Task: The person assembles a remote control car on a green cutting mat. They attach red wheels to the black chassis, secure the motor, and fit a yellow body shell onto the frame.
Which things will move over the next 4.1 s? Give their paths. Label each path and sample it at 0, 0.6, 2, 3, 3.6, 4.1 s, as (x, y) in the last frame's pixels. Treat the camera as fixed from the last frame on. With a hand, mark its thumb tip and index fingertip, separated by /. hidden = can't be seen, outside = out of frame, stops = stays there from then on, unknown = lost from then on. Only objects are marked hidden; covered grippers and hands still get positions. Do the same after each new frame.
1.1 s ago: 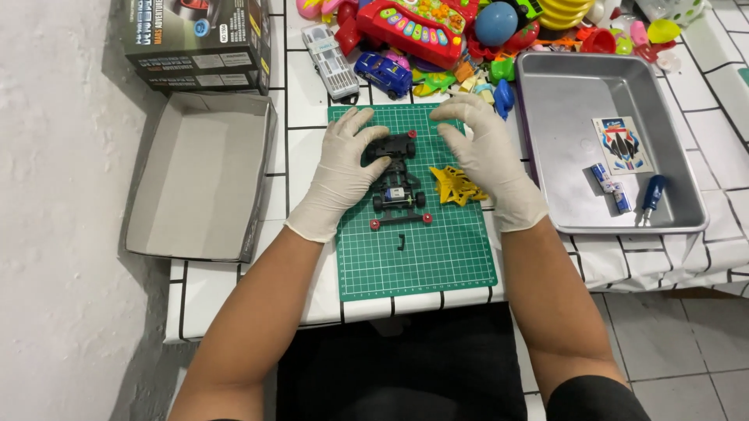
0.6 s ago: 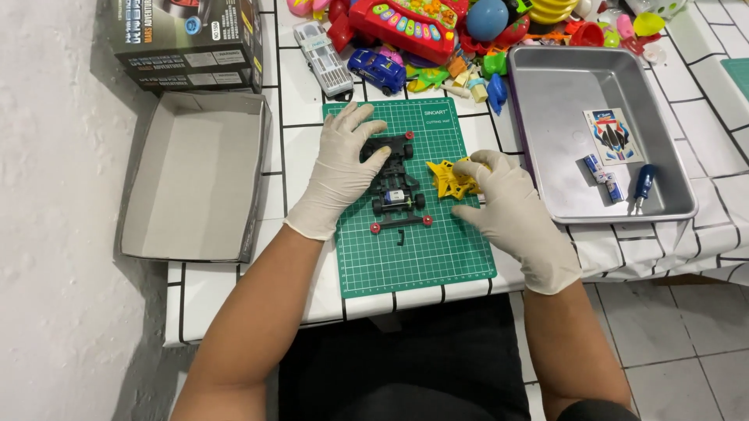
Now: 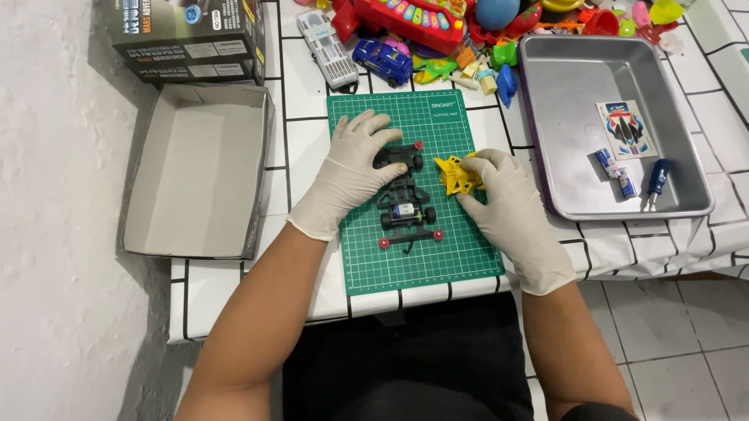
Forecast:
black toy car chassis: (403, 195) (395, 155) (394, 156) (397, 153) (398, 150) (395, 144)
yellow car body shell: (459, 174) (459, 117) (405, 125) (393, 134) stops
left hand: (410, 169)/(402, 136) (385, 137)/(389, 125) (380, 137)/(376, 112) (372, 141)/(374, 113) (366, 132)/(373, 110) (373, 128)/(353, 113)
right hand: (460, 199)/(464, 166) (476, 111)/(469, 103) (424, 146)/(418, 128) (411, 167)/(409, 151) (412, 166)/(411, 148) (412, 168)/(414, 142)

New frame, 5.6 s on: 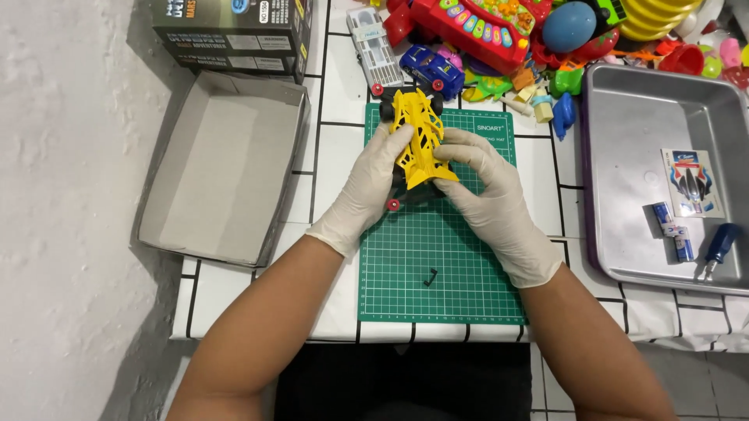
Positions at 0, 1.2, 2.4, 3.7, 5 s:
black toy car chassis: (413, 152) (412, 148) (403, 148) (404, 129) (409, 145)
yellow car body shell: (419, 138) (417, 136) (406, 133) (407, 115) (415, 132)
small black plastic clip: (431, 277) (431, 277) (429, 244) hidden hidden
left hand: (407, 127)/(414, 114) (437, 147)/(421, 125) (418, 131)/(407, 119) (422, 104)/(411, 101) (417, 116)/(425, 121)
right hand: (432, 178)/(437, 152) (432, 176)/(436, 146) (433, 261)/(424, 250) (423, 166)/(419, 174) (431, 156)/(432, 156)

